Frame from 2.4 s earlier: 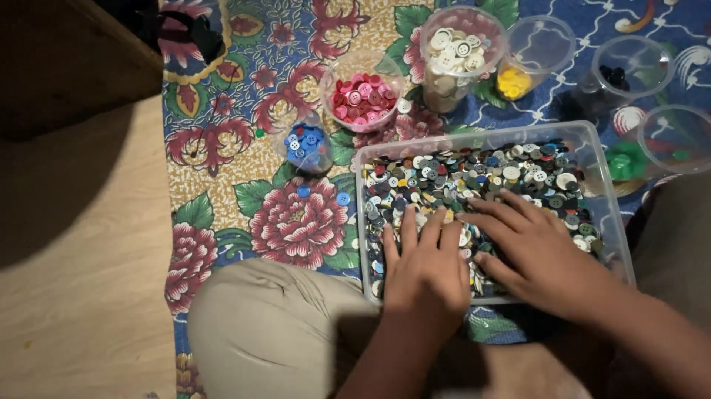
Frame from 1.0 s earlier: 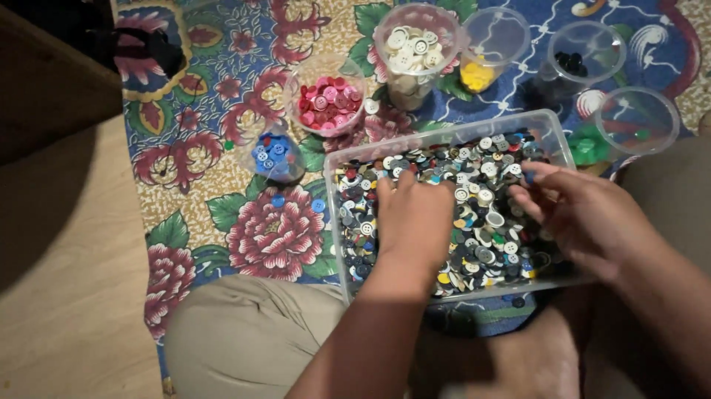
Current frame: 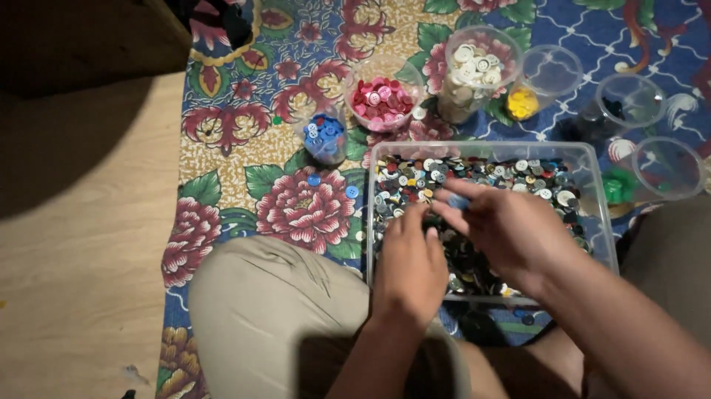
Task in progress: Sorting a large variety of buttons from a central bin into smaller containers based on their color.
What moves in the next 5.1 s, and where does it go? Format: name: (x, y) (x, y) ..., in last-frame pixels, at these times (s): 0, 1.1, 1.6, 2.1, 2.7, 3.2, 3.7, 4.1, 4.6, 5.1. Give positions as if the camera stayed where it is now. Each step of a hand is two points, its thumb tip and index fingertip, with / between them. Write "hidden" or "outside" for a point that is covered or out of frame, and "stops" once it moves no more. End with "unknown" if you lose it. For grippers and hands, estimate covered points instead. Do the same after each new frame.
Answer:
left hand: (431, 235)/(426, 208) (434, 253)/(435, 223) (455, 270)/(451, 241) (487, 290)/(479, 289) (485, 285)/(477, 280) (467, 257)/(455, 218) (472, 290)/(459, 288) (468, 280)/(452, 245) (470, 286)/(458, 232) (465, 283)/(454, 254)
right hand: (477, 207)/(448, 191) (583, 266)/(544, 238) (518, 292)/(487, 268) (530, 291)/(505, 286) (521, 302)/(490, 293) (545, 247)/(503, 219) (528, 297)/(500, 282) (521, 272)/(500, 238) (481, 277)/(463, 245) (517, 243)/(513, 227)

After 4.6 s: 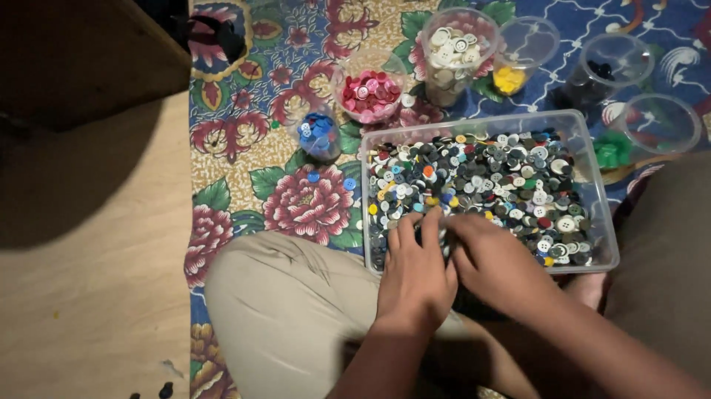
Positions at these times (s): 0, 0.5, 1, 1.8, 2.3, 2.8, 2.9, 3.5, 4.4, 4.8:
left hand: (449, 260)/(434, 211) (446, 259)/(434, 233) (437, 260)/(433, 244) (434, 264)/(432, 244) (439, 219)/(440, 191) (433, 225)/(444, 187) (431, 222)/(438, 184) (430, 226)/(436, 195) (444, 165)/(451, 161) (451, 156)/(451, 157)
right hand: (460, 251)/(442, 224) (496, 216)/(492, 201) (538, 171)/(534, 163) (535, 188)/(528, 171) (485, 220)/(472, 188) (514, 167)/(497, 129) (491, 189)/(469, 160) (567, 207)/(563, 185) (505, 175)/(503, 177) (534, 151)/(508, 150)

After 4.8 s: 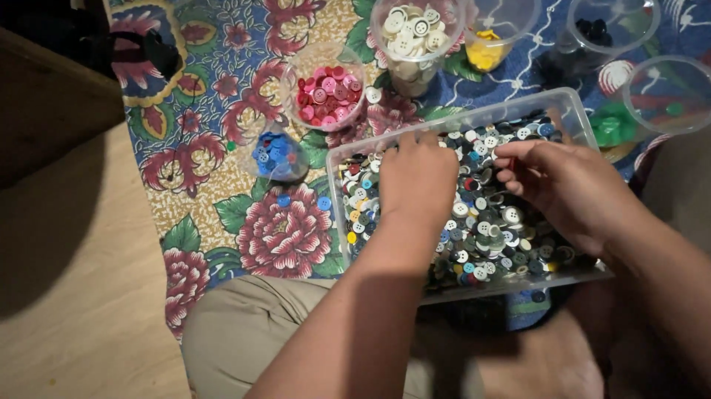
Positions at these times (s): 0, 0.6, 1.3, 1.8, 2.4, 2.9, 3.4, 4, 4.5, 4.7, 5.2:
red button: (512, 163) (469, 188) (487, 223) (470, 246) (456, 267) (431, 234) (410, 206) hidden hidden hidden hidden
left hand: (433, 166)/(433, 165) (427, 206)/(421, 198) (477, 245)/(478, 237) (461, 263)/(461, 256) (456, 282)/(453, 275) (471, 301)/(472, 252) (418, 307)/(413, 268) (413, 312)/(410, 272) (446, 313)/(411, 256) (442, 298)/(412, 251) (408, 273)/(386, 231)
right hand: (530, 155)/(499, 154) (483, 194)/(481, 190) (505, 230)/(487, 231) (491, 258)/(485, 257) (511, 244)/(494, 236) (495, 237)/(475, 240) (424, 201)/(412, 192) (440, 210)/(423, 181) (486, 258)/(482, 215) (436, 269)/(420, 227) (542, 217)/(542, 198)

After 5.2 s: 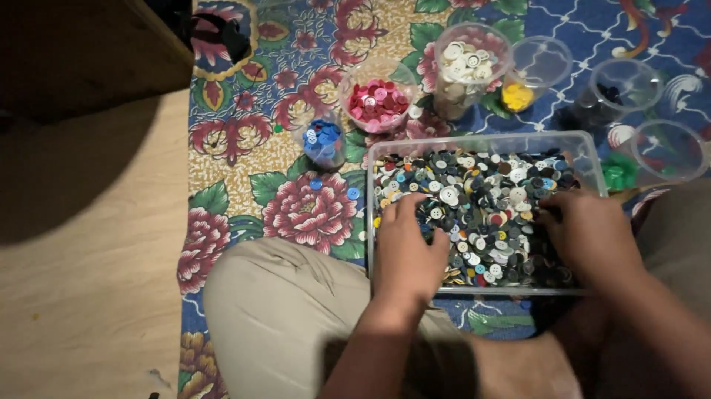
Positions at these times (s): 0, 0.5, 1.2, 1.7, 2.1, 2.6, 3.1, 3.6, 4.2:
red button: hidden (532, 194) (506, 207) hidden hidden hidden hidden hidden hidden
white button: hidden (541, 198) (527, 209) hidden hidden hidden hidden hidden hidden
left hand: (436, 234)/(423, 198) (477, 231)/(476, 204) (500, 215)/(506, 211) (397, 89)/(388, 92) (439, 200)/(434, 194) (447, 233)/(441, 217) (442, 247)/(432, 215) (465, 258)/(467, 233) (455, 247)/(456, 239)
right hand: (547, 222)/(548, 208) (540, 205)/(534, 186) (526, 218)/(513, 189) (536, 218)/(519, 197) (517, 233)/(514, 207) (532, 229)/(527, 198) (512, 242)/(465, 221) (549, 236)/(541, 215) (492, 277)/(485, 275)

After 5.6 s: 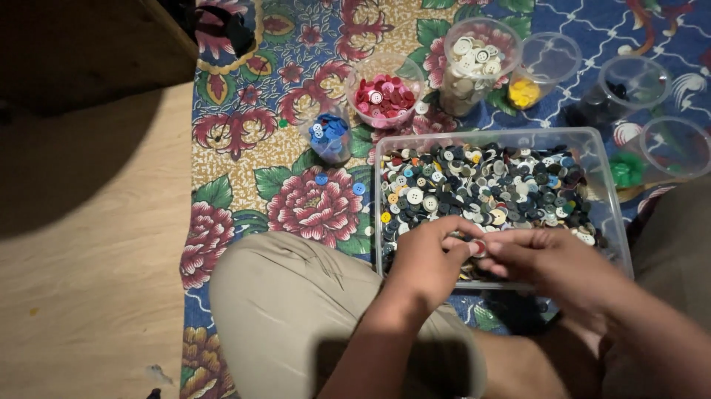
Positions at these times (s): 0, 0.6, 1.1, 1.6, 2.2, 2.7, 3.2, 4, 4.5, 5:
red button: (480, 246) (458, 236) (448, 232) (464, 223) (487, 211) (481, 214) (463, 221) hidden hidden hidden
dark red button: hidden hidden hidden (530, 210) hidden hidden (513, 211) (432, 124) hidden hidden
left hand: (467, 251)/(479, 238) (454, 246)/(457, 243) (438, 242)/(444, 236) (456, 232)/(461, 226) (480, 221)/(487, 211) (475, 225)/(478, 216) (458, 235)/(461, 224) (410, 200)/(398, 188) (434, 241)/(424, 218) (460, 245)/(450, 209)
right hand: (497, 248)/(481, 249) (473, 246)/(468, 238) (510, 223)/(506, 205) (514, 223)/(504, 193) (520, 220)/(507, 206) (512, 225)/(491, 218) (530, 212)/(512, 216) (449, 96)/(426, 104) (542, 201)/(531, 179) (506, 228)/(482, 202)

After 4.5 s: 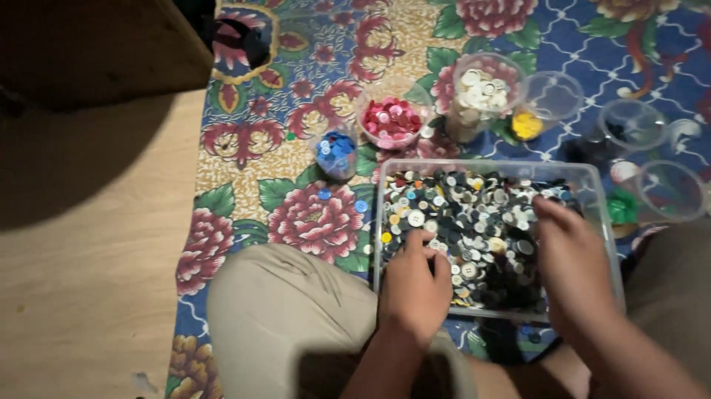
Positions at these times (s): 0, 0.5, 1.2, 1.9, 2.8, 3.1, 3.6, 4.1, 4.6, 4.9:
cream button: hidden hidden hidden (532, 245) (570, 232) (560, 236) (544, 244) hidden hidden hidden
left hand: (438, 259)/(430, 236) (464, 264)/(455, 228) (494, 249)/(502, 220) (479, 233)/(479, 210) (534, 220)/(531, 211) (545, 245)/(539, 236) (487, 260)/(475, 233) (463, 261)/(467, 250) (443, 247)/(447, 231) (458, 269)/(463, 255)
right hand: (546, 227)/(534, 205) (509, 251)/(486, 223) (553, 256)/(548, 224) (524, 253)/(527, 245) (579, 225)/(553, 218) (541, 245)/(529, 244) (552, 225)/(529, 215) (486, 239)/(489, 220) (523, 232)/(530, 240) (567, 215)/(551, 223)

